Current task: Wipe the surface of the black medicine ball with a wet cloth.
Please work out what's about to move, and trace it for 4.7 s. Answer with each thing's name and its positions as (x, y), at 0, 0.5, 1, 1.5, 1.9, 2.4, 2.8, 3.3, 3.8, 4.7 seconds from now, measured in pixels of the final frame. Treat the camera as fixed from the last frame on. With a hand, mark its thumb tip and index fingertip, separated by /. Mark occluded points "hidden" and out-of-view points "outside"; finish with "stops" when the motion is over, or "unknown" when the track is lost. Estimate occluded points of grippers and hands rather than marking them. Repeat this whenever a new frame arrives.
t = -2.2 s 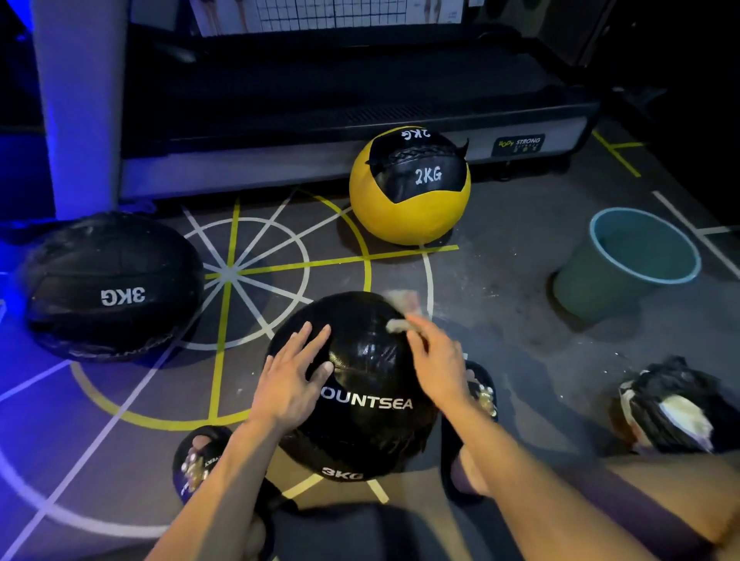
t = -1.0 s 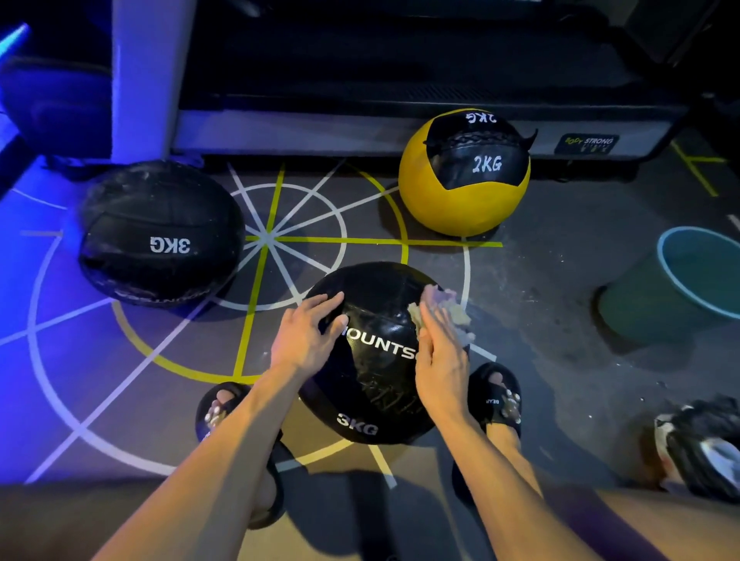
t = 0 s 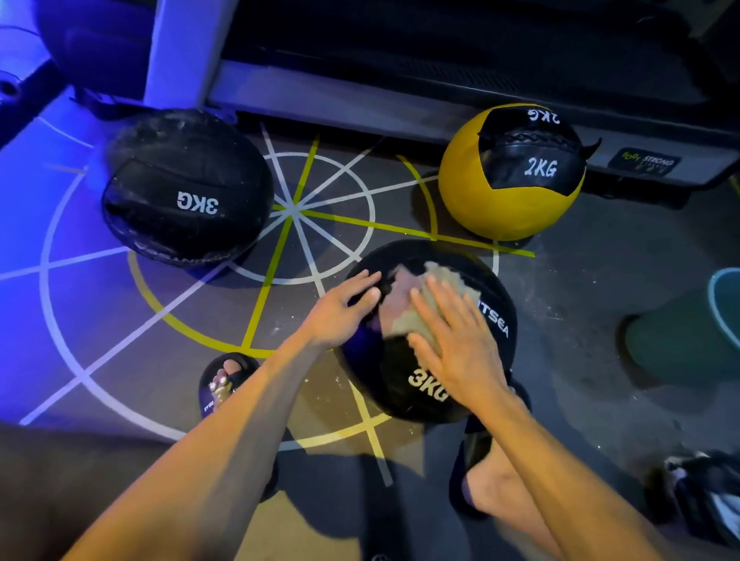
black MOUNTSEA 3KG medicine ball: (427, 331) (441, 316) (442, 320) (442, 323) (444, 325) (447, 326) (443, 326) (450, 330) (450, 332) (478, 315)
small pink and grey cloth: (423, 298) (443, 289) (442, 257) (476, 228) (384, 283) (400, 310) (409, 263) (406, 394) (419, 353) (468, 316)
left hand: (377, 293)/(381, 275) (381, 290)/(389, 270) (385, 292)/(393, 271) (396, 320)/(395, 280) (398, 327)/(355, 264) (408, 325)/(370, 264) (350, 263)/(366, 269) (366, 269)/(382, 274) (382, 276)/(383, 268) (444, 299)/(457, 255)
right hand: (413, 336)/(417, 288) (433, 332)/(432, 292) (437, 274)/(449, 242) (471, 235)/(469, 226) (402, 289)/(380, 288) (406, 302)/(383, 297) (420, 261)/(405, 254) (431, 409)/(410, 399) (437, 389)/(411, 361) (466, 314)/(471, 290)

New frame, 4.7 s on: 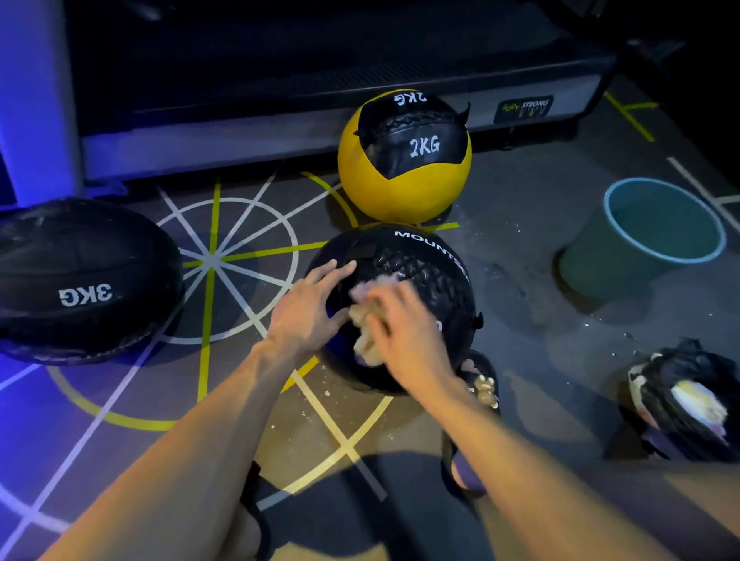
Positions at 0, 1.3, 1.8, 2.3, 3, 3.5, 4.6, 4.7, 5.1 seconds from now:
black MOUNTSEA 3KG medicine ball: (391, 309) (350, 321) (341, 328) (341, 329) (340, 333) (341, 337) (350, 342) (352, 343) (365, 339)
small pink and grey cloth: (372, 317) (418, 313) (424, 328) (433, 322) (417, 285) (414, 295) (382, 326) (405, 309) (371, 333)
left hand: (354, 305)/(352, 259) (327, 315)/(313, 270) (315, 333)/(299, 286) (318, 335)/(297, 289) (326, 348)/(308, 296) (340, 376)/(315, 300) (275, 282)/(316, 283) (277, 283)/(321, 284) (344, 346)/(317, 311)
right hand: (370, 315)/(367, 291) (406, 313)/(407, 308) (436, 324)/(436, 322) (447, 309)/(446, 307) (415, 294)/(412, 283) (415, 296)/(408, 289) (397, 352)/(382, 342) (408, 327)/(399, 315) (380, 361)/(367, 340)

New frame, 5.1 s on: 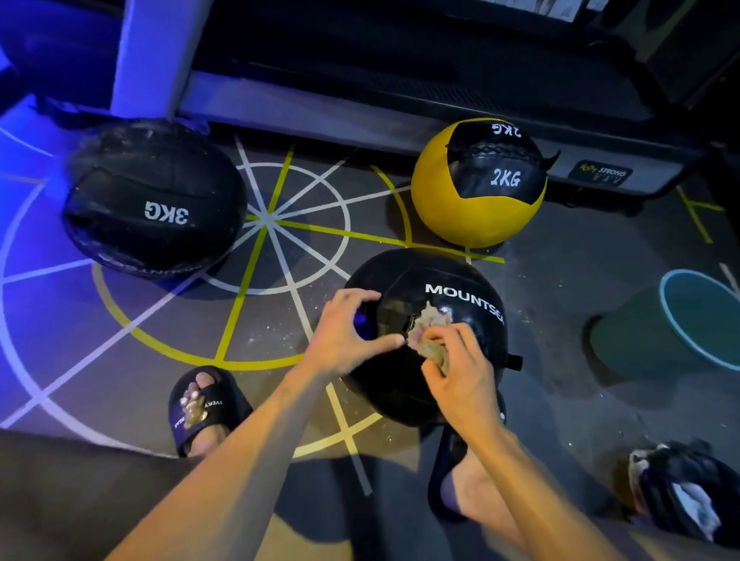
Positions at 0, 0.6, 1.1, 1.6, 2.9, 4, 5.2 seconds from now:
black MOUNTSEA 3KG medicine ball: (421, 338) (421, 338) (422, 340) (425, 351) (419, 369) (411, 386) (387, 403)
small pink and grey cloth: (429, 333) (429, 303) (423, 312) (471, 287) (404, 277) (440, 339) (422, 345)
left hand: (401, 337)/(380, 297) (390, 313)/(389, 313) (403, 322)/(400, 314) (383, 346)/(384, 344) (372, 374)/(371, 378) (386, 394)/(363, 326) (394, 410)/(357, 321)
right hand: (429, 362)/(425, 338) (426, 311)/(428, 289) (420, 326)/(416, 303) (471, 293)/(462, 288) (422, 269)/(410, 274) (463, 363)/(452, 333) (438, 364)/(431, 336)

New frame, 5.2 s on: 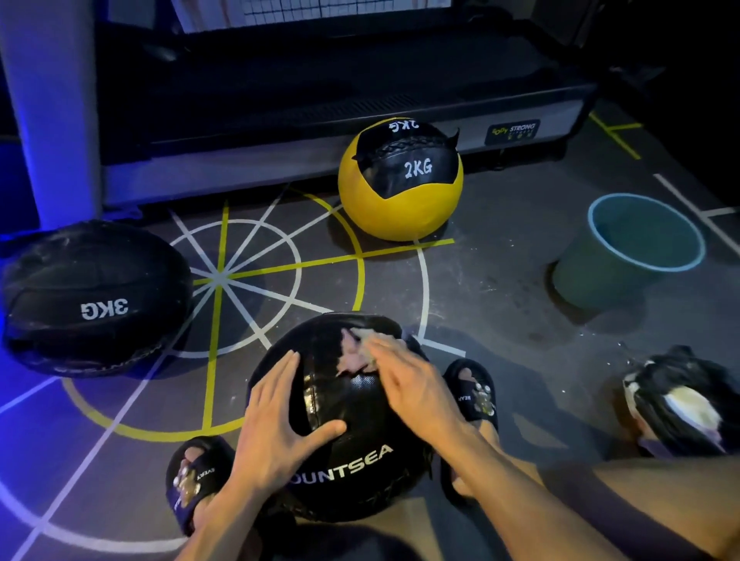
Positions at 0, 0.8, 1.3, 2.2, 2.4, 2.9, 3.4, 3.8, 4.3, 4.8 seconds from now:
black MOUNTSEA 3KG medicine ball: (341, 416) (334, 414) (310, 415) (310, 420) (314, 427) (321, 434) (332, 438) (334, 433) (373, 424) (374, 427)
small pink and grey cloth: (363, 350) (332, 357) (321, 367) (352, 331) (319, 344) (354, 339) (342, 341) (311, 355) (358, 335) (355, 330)
left hand: (344, 422)/(297, 350) (310, 419)/(271, 350) (306, 430)/(267, 345) (339, 436)/(291, 354) (348, 445)/(297, 360) (311, 436)/(265, 373) (344, 439)/(296, 382) (343, 430)/(305, 374) (369, 437)/(322, 389) (376, 440)/(332, 392)
right hand: (383, 363)/(369, 339) (344, 364)/(330, 338) (335, 384)/(323, 355) (363, 328)/(346, 338) (341, 338)/(331, 334) (373, 338)/(367, 333) (359, 334)/(349, 339) (318, 355)/(308, 337) (363, 336)/(356, 322) (358, 324)/(353, 327)

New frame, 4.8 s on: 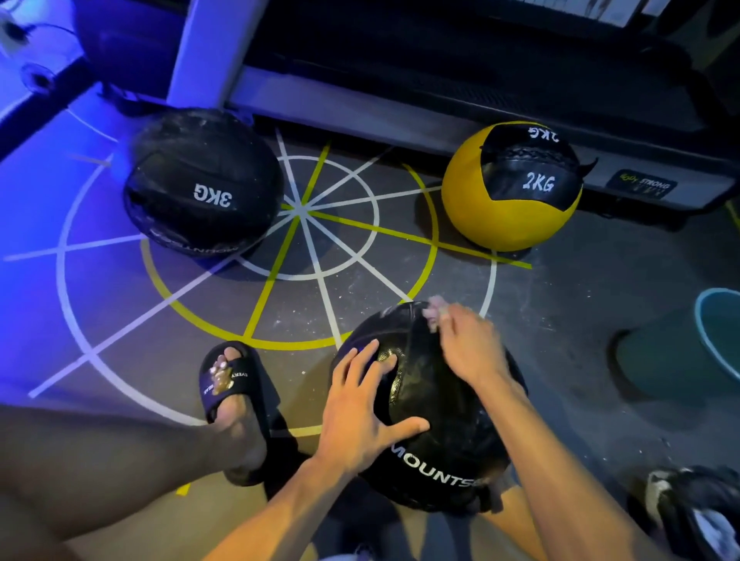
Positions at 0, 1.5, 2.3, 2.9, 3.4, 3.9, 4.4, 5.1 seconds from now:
black MOUNTSEA 3KG medicine ball: (428, 407) (421, 401) (415, 394) (419, 388) (413, 392) (414, 392) (412, 383) (417, 386)
small pink and grey cloth: (436, 312) (357, 340) (340, 342) (389, 309) (352, 321) (360, 321) (414, 294) (368, 306)
left hand: (430, 420)/(395, 359) (424, 408)/(401, 351) (399, 397)/(375, 353) (400, 384)/(380, 344) (396, 383)/(377, 343) (367, 374)/(369, 345) (366, 374)/(354, 346) (358, 373)/(357, 344)
right hand: (444, 308)/(433, 308) (371, 330)/(356, 331) (348, 338)/(342, 337) (398, 310)/(391, 307) (358, 314)/(359, 318) (363, 307)/(368, 317) (416, 287)/(431, 300) (358, 308)/(375, 319)

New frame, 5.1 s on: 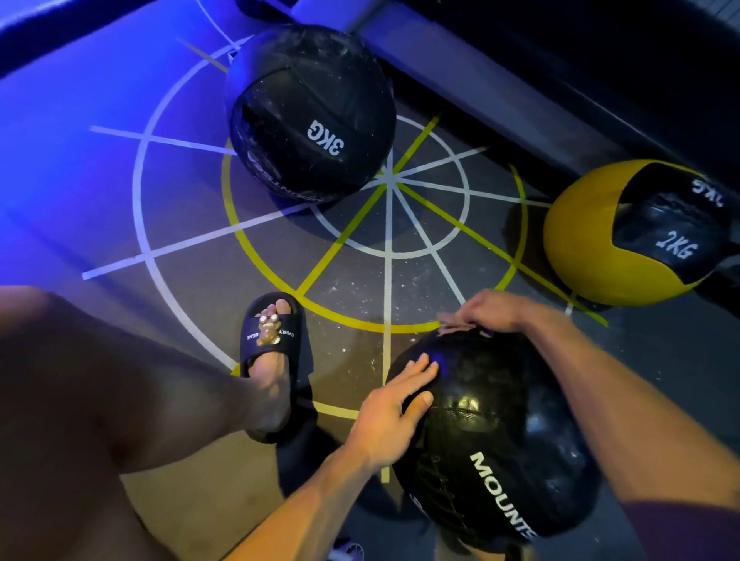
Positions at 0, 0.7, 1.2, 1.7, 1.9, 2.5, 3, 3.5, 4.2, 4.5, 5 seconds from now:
black MOUNTSEA 3KG medicine ball: (494, 437) (500, 450) (501, 451) (503, 447) (502, 448) (510, 451) (510, 449) (507, 444) (526, 448) (500, 428) (486, 417)
small pink and grey cloth: (457, 323) (482, 370) (441, 369) (617, 415) (601, 419) (529, 408) (603, 421) (681, 474) (623, 494) (568, 435) (558, 380)
left hand: (428, 394)/(435, 362) (426, 398)/(434, 368) (427, 399)/(438, 386) (428, 393)/(435, 361) (428, 396)/(432, 365) (462, 422)/(435, 361) (471, 420)/(437, 357) (462, 406)/(440, 352) (498, 429)/(487, 343) (465, 399)/(451, 320) (455, 369)/(476, 333)
right hand: (446, 322)/(458, 339) (490, 388)/(468, 364) (440, 390)/(422, 367) (642, 393)/(625, 386) (599, 406)/(591, 383) (538, 436)/(516, 410) (603, 444)/(597, 425) (717, 494)/(712, 487) (626, 503)/(617, 497) (540, 458)/(541, 423) (555, 396)/(555, 362)

